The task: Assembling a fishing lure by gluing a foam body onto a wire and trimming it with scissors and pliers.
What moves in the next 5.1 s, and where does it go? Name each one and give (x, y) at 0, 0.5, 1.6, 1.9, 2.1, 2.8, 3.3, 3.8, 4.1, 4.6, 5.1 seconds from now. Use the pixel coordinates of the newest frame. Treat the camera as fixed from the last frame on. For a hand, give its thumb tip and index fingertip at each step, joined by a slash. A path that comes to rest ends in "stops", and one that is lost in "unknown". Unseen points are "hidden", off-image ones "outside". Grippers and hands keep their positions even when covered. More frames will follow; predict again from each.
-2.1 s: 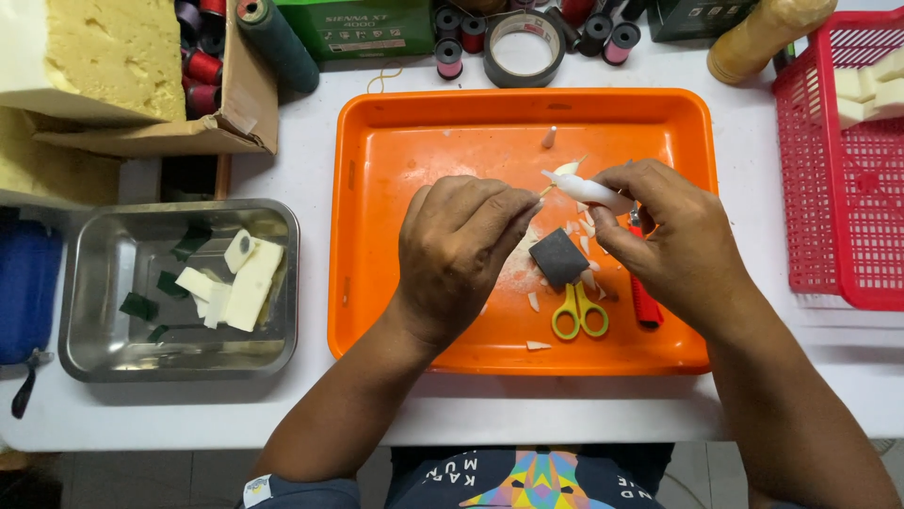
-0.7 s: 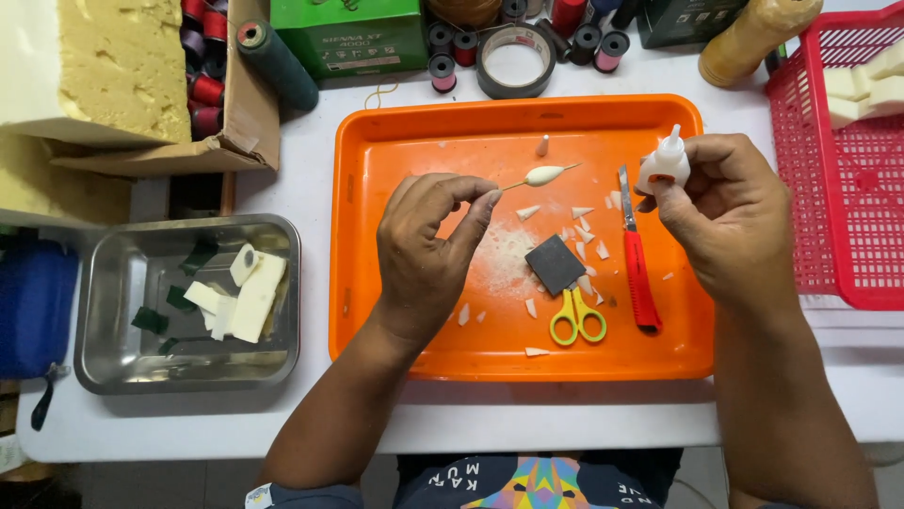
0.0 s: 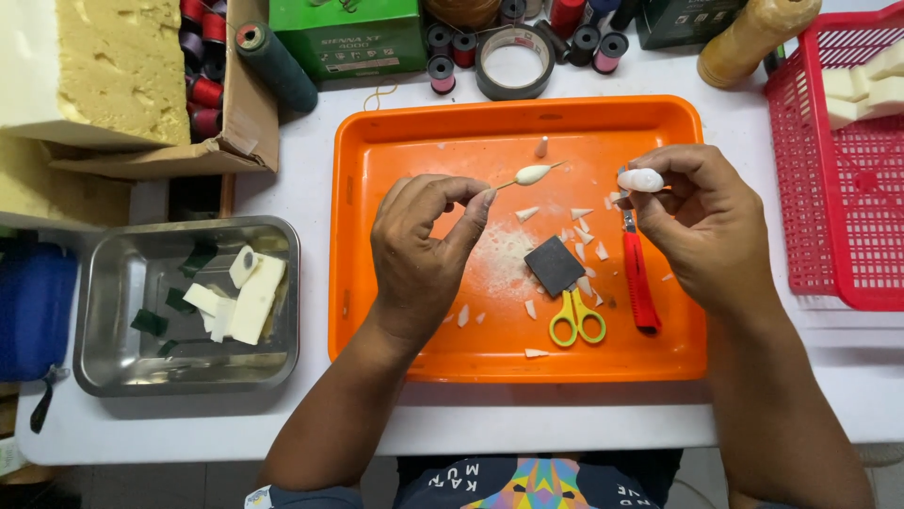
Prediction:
white foam lure body on a thin stick: (531, 174) (532, 177) (532, 182) (527, 184) (527, 184) (530, 185) (539, 187) (526, 184) (527, 189) stops
small white glue bottle: (641, 181) (605, 192) (556, 201) (551, 198) (552, 198) (586, 186) (649, 168) (671, 170) (674, 180) stops
left hand: (487, 194)/(482, 200) (489, 197)/(485, 203) (512, 205)/(500, 215) (514, 203)/(501, 216) (511, 203)/(499, 213) (500, 201)/(495, 209) (480, 192)/(484, 194) (467, 187)/(469, 189) (464, 184)/(469, 180) stops
right hand: (630, 188)/(643, 174) (599, 202)/(604, 193) (573, 212)/(570, 208) (574, 209)/(570, 198) (577, 205)/(571, 192) (588, 208)/(589, 192) (640, 187)/(654, 167) (664, 187)/(677, 171) (665, 197)/(683, 175) (657, 200)/(679, 178) (657, 201)/(676, 179)

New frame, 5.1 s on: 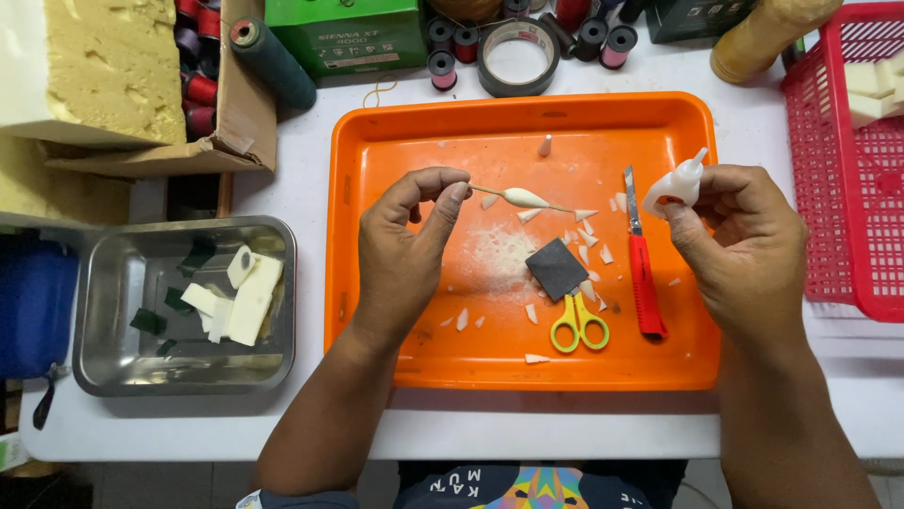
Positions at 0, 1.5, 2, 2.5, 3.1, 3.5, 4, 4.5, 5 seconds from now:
white foam lure body on a thin stick: (523, 198) (508, 183) (500, 178) (498, 178) (498, 186) (494, 192) (494, 196) (493, 201) (500, 203)
left hand: (461, 189)/(467, 181) (444, 180)/(448, 184) (433, 172)/(440, 181) (431, 173)/(435, 179) (434, 174)/(434, 187) (432, 174)/(430, 196) (434, 173)/(428, 203) stops
right hand: (665, 205)/(686, 182) (656, 201)/(670, 183) (667, 204)/(686, 177) (660, 201)/(667, 178) (663, 206)/(664, 184) stops

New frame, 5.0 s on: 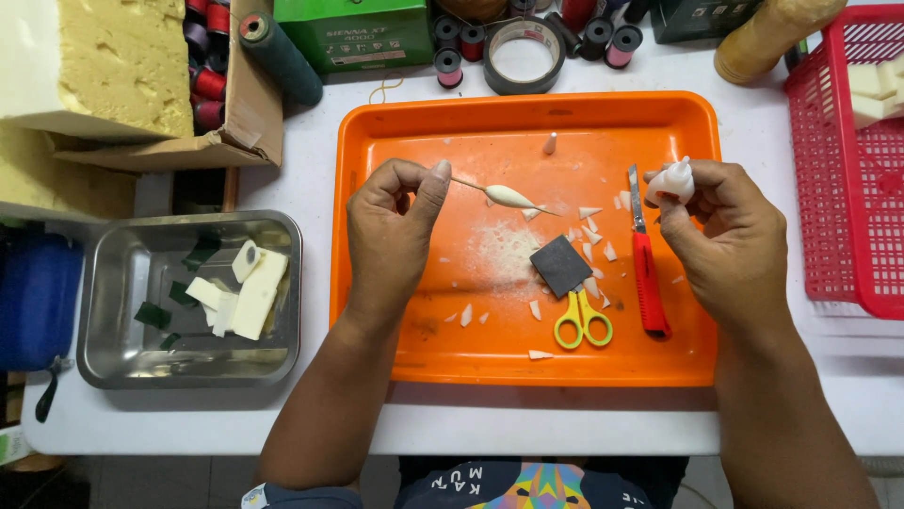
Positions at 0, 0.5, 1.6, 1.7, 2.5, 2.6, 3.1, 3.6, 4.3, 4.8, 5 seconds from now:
white foam lure body on a thin stick: (507, 197) (508, 196) (507, 197) (507, 197) (507, 196) (507, 196) (509, 196) (509, 192) (517, 198) (535, 175) (535, 183)
small white glue bottle: (671, 182) (671, 182) (666, 189) (665, 189) (657, 189) stops
left hand: (444, 166)/(436, 197) (443, 169)/(437, 194) (443, 167)/(441, 191) (443, 168)/(441, 190) (443, 166)/(444, 186) (443, 167)/(445, 184) (448, 168)/(450, 182) (449, 170)/(453, 175) (464, 177)/(467, 182) (490, 196)/(494, 196) (499, 207)/(497, 213)

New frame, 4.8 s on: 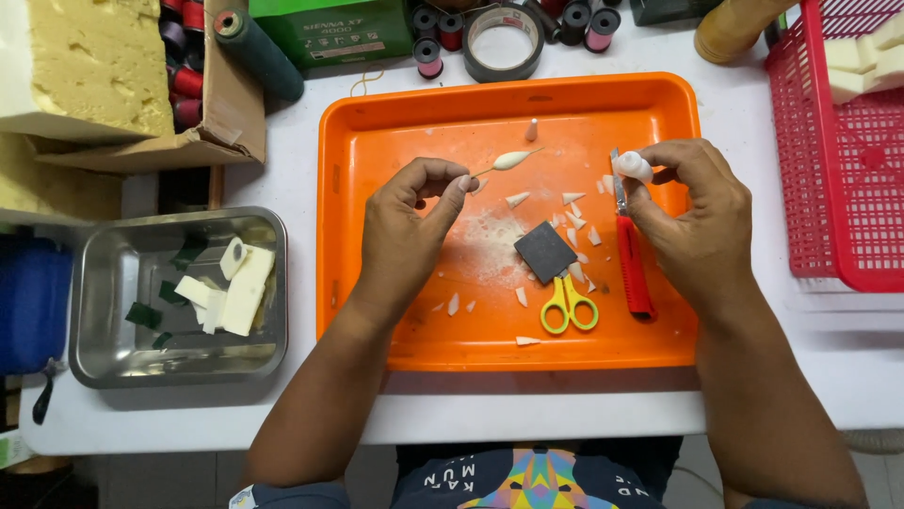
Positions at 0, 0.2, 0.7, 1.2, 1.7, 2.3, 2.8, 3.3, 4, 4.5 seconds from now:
white foam lure body on a thin stick: (510, 160) (511, 169) (514, 214) (529, 221) (514, 210) (512, 178) (528, 193) (530, 191) (535, 195) (537, 195)
small white glue bottle: (633, 167) (634, 167) (634, 165) (634, 166) (633, 164) (620, 174) (583, 192) (583, 185) stops
left hand: (467, 183)/(471, 183) (476, 193)/(475, 200) (515, 272)/(505, 275) (501, 253)/(476, 263) (462, 239)/(469, 251) (467, 210)/(471, 209) (488, 228)/(483, 225) (496, 229)/(487, 233) (500, 234)/(491, 238) (505, 233)/(493, 241)
right hand: (632, 178)/(632, 161) (633, 178)/(632, 164) (629, 176)/(633, 164) (628, 172)/(635, 168) (628, 173)/(634, 165) (629, 184)/(624, 166) (599, 201)/(595, 183) (598, 198)/(597, 181) (604, 193)/(605, 178) (614, 191)/(609, 175)

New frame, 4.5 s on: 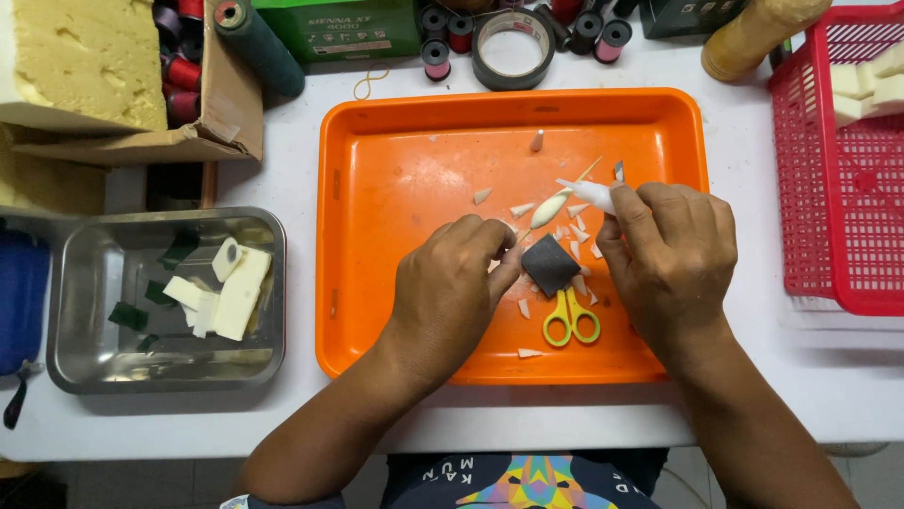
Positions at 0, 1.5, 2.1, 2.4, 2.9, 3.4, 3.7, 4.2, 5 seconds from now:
white foam lure body on a thin stick: (548, 209) (551, 214) (549, 199) (543, 195) (539, 191) (537, 193) (534, 192) (526, 195) (527, 197)
small white glue bottle: (593, 195) (594, 195) (650, 180) (659, 179) (658, 178) (659, 178) (657, 173) (652, 177) (638, 193)
left hand: (515, 246)/(502, 254) (514, 254)/(502, 261) (511, 243)/(510, 243) (506, 236)/(508, 235) (500, 233)/(504, 233) (501, 233)/(497, 237) (501, 234)/(495, 236) (492, 234)/(483, 238) (490, 236)/(484, 237)
right hand: (623, 208)/(620, 192) (640, 198)/(622, 186) (662, 201)/(664, 181) (666, 196)/(673, 175) (666, 198)/(673, 177) (666, 194)/(672, 175) (663, 194)/(664, 172) (652, 197)/(657, 180) (632, 200)/(640, 185)

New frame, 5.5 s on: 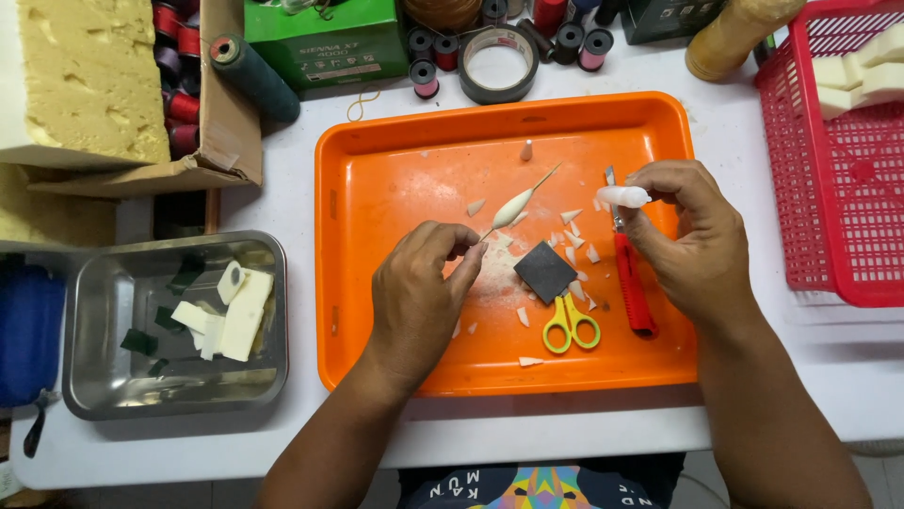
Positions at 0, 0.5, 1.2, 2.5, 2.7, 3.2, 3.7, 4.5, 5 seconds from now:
white foam lure body on a thin stick: (513, 208) (514, 210) (513, 214) (511, 209) (509, 204) (502, 197) (499, 193) (492, 187) (482, 183)
small white glue bottle: (623, 197) (630, 190) (632, 189) (640, 185) (642, 184) (641, 182) stops
left hand: (477, 248)/(472, 249) (479, 247)/(470, 250) (475, 249)/(468, 252) (473, 245)/(467, 247) (477, 243)/(466, 245) (474, 239)/(463, 243) (475, 240)/(470, 240) (470, 240)/(473, 242) (461, 237)/(472, 229)
right hand: (617, 203)/(626, 193) (630, 200)/(636, 185) (630, 200)/(637, 187) (634, 199)/(644, 184) (632, 203)/(648, 186) (630, 204)/(637, 187) stops

